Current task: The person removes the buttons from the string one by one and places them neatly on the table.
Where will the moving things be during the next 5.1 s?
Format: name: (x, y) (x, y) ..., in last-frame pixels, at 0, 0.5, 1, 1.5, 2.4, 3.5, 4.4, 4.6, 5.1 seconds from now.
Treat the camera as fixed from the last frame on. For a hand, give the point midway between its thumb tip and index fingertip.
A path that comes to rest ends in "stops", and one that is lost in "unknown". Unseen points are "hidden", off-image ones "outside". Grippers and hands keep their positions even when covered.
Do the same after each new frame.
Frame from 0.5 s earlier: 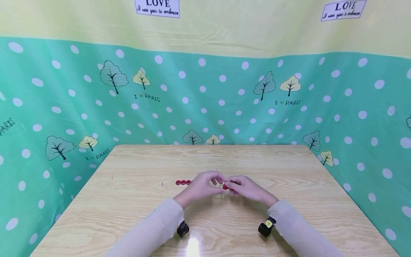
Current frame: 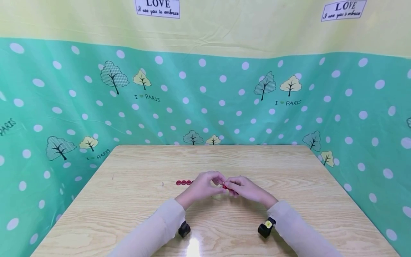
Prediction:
red button: hidden (222, 183) (219, 182) (216, 182) (211, 179) (201, 173) (193, 170) (191, 169) (187, 168)
left hand: (224, 189) (222, 187) (219, 186) (215, 185) (209, 182) (200, 176) (191, 173) (190, 172) (185, 171)

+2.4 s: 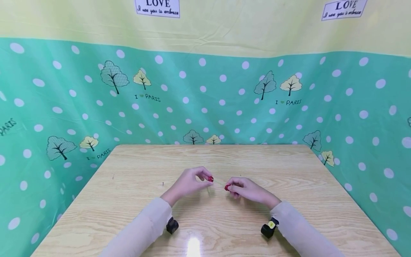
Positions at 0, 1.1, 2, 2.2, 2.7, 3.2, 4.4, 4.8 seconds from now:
red button: (211, 179) (201, 173) (193, 170) (191, 169) (187, 168) (184, 167) (177, 167) (175, 168)
left hand: (210, 182) (201, 176) (191, 172) (190, 172) (186, 171) (182, 170) (174, 170) (173, 171)

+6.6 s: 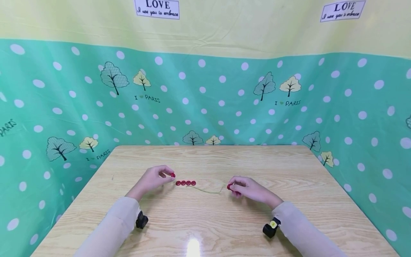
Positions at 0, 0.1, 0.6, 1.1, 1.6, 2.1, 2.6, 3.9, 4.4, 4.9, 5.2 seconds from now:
red button: (173, 175) (173, 176) (173, 181) (173, 182) (173, 182) (174, 183) hidden (173, 183) stops
left hand: (170, 178) (170, 178) (171, 184) (170, 185) (170, 184) (171, 183) (176, 181) (210, 186) (221, 188) (225, 191) (225, 191)

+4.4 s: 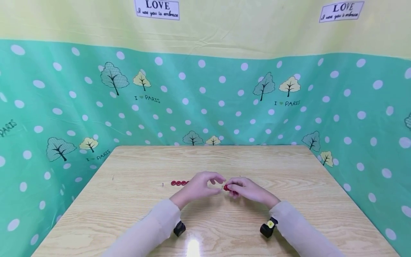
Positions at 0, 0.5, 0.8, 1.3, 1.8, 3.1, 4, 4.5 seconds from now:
red button: hidden hidden hidden (222, 186) (222, 185) (216, 183) (209, 180) (206, 178)
left hand: (221, 188) (225, 190) (225, 190) (223, 189) (221, 189) (216, 187) (209, 184) (206, 182)

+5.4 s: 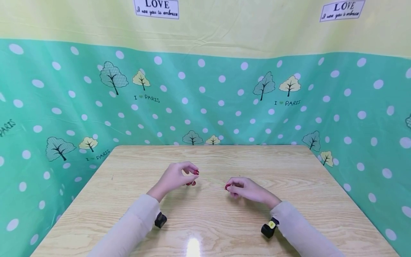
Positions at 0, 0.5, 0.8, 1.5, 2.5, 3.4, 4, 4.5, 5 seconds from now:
red button: (196, 172) (192, 170) (190, 170) (184, 170) (176, 170) (172, 170) (170, 176) (168, 180) (168, 182)
left hand: (195, 175) (191, 173) (189, 173) (183, 172) (174, 172) (170, 173) (168, 178) (166, 183) (165, 185)

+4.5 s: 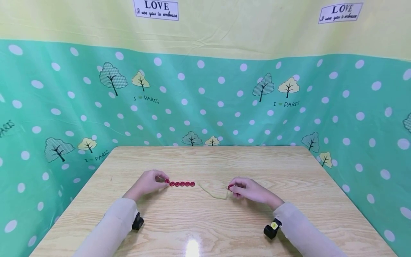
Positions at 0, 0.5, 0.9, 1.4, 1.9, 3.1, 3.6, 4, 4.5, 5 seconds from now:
left hand: (165, 184) (164, 186) (164, 185) (167, 183) (175, 182) (209, 190) (218, 190) (222, 191) (222, 191) (220, 189)

